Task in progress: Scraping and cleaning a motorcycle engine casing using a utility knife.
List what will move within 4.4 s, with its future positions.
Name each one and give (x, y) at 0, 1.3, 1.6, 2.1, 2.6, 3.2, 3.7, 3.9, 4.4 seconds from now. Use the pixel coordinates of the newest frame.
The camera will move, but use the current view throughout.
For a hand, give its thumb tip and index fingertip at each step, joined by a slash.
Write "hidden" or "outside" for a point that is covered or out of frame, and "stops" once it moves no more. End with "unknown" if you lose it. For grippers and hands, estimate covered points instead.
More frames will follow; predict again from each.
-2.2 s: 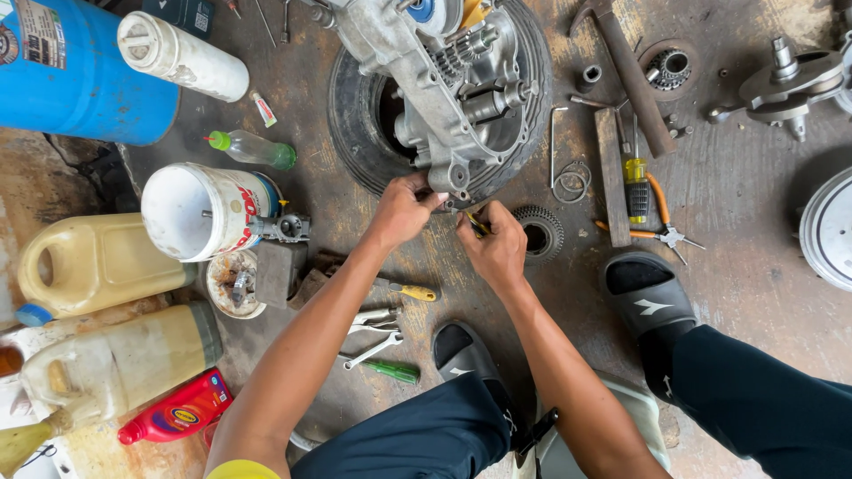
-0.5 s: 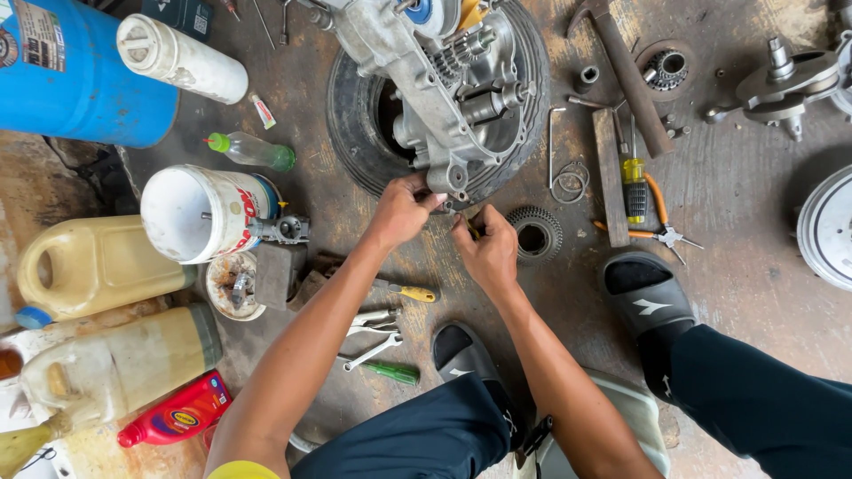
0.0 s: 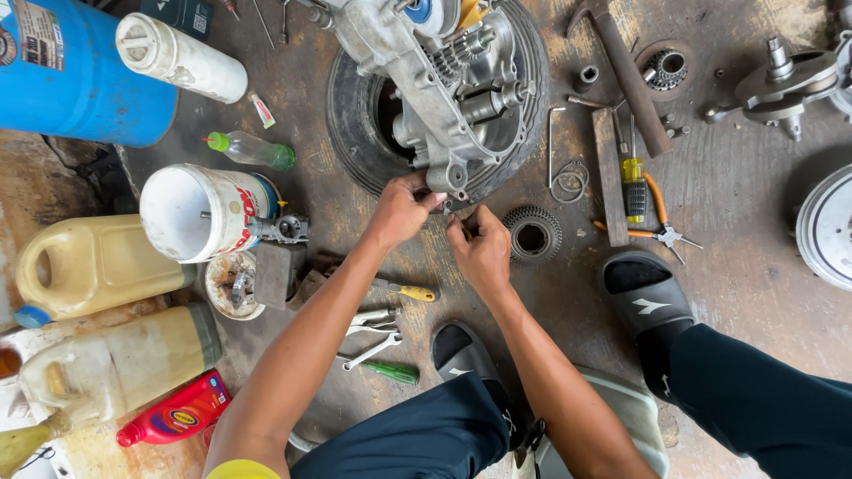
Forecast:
left hand: (439, 195)/(442, 189) (441, 212)/(434, 202) stops

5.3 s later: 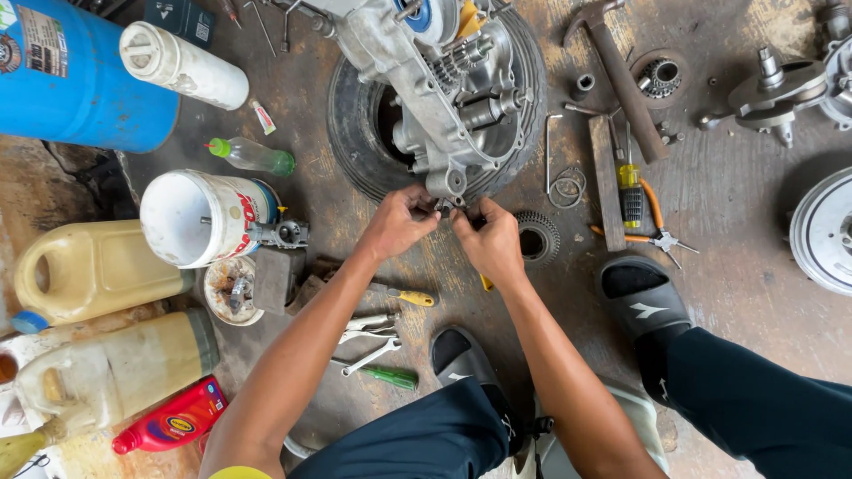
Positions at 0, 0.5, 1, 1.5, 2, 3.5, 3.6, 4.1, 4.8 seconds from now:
yellow utility knife: (474, 237) (473, 237) (486, 237) (470, 234) (467, 233) (464, 226) (466, 224) (463, 225) (459, 226)

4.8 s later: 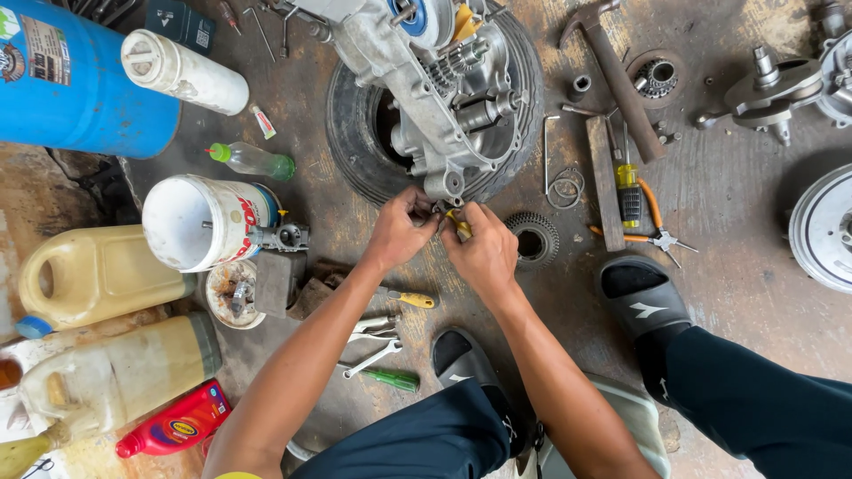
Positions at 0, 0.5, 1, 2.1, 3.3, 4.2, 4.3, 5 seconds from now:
yellow utility knife: (462, 229) (468, 227) (468, 228) (470, 233) (471, 235) (490, 232) (500, 227) (568, 186)
right hand: (451, 221)/(460, 224) (453, 220)/(466, 221) (459, 216)/(466, 219) (453, 225)/(463, 227) (457, 226)/(464, 232) (478, 225)/(486, 224) (499, 218)/(498, 220) (560, 185)/(572, 185)

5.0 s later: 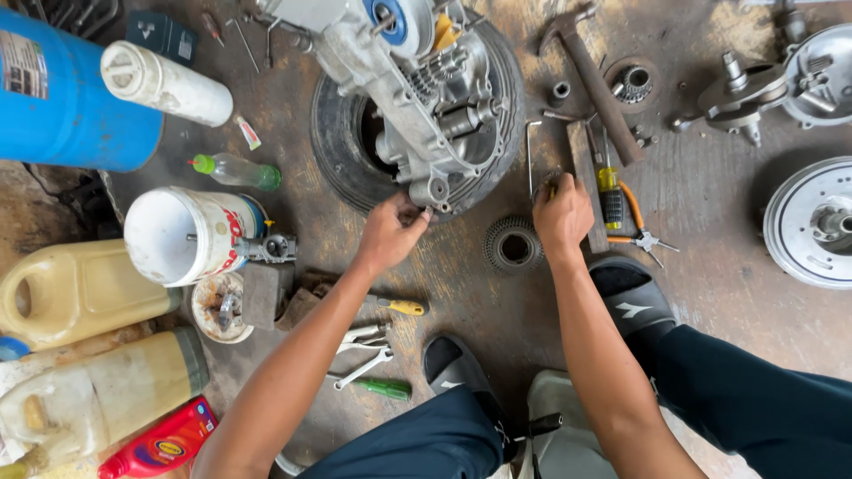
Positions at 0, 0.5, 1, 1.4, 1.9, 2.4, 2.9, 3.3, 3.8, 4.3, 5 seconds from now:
yellow utility knife: (551, 192) (570, 220) stops
long flat gray-brown sharpening stone: (587, 184) (588, 177) (548, 194) (475, 246) (477, 248) (450, 270) (453, 275) (465, 268) (462, 266) (462, 266) (431, 280)
left hand: (436, 220)/(428, 216) (425, 225)/(427, 212) (425, 221)/(433, 209) (421, 217)/(431, 213) (438, 219)/(435, 205) (439, 216)/(437, 216) (444, 216)/(437, 218) (445, 212)/(443, 199) (446, 211)/(439, 203) (442, 209)/(438, 200) (432, 221)/(425, 223)
right hand: (546, 189)/(558, 189) (578, 192)/(597, 181) (534, 215)/(543, 210) (464, 258)/(480, 225) (468, 255)/(494, 222) (445, 274)/(479, 237) (448, 277)/(478, 242) (462, 268)/(489, 237) (458, 270)/(484, 237) (458, 267)/(483, 236) (422, 284)/(442, 254)

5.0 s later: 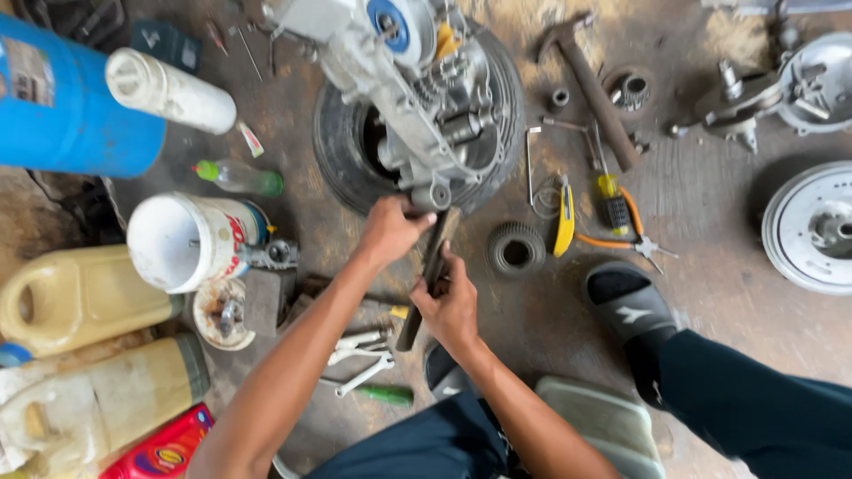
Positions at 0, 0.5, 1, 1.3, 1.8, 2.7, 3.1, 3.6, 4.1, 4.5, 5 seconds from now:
yellow utility knife: (564, 220) (564, 220) (564, 220) (564, 220) (564, 220) (564, 220) (564, 220) (564, 220) (564, 220) (571, 200) (487, 234)
long flat gray-brown sharpening stone: (429, 278) (437, 283) (446, 278) (437, 285) (446, 268) (475, 276) (492, 289) stops
right hand: (420, 282)/(440, 253) (423, 295)/(439, 264) (432, 288)/(447, 264) (425, 293)/(441, 273) (431, 269)/(453, 250) (470, 299)/(489, 272) (505, 256)/(512, 271) (488, 251)/(517, 207) (490, 270)/(513, 213) (557, 211)/(577, 197) (471, 226)/(479, 212)

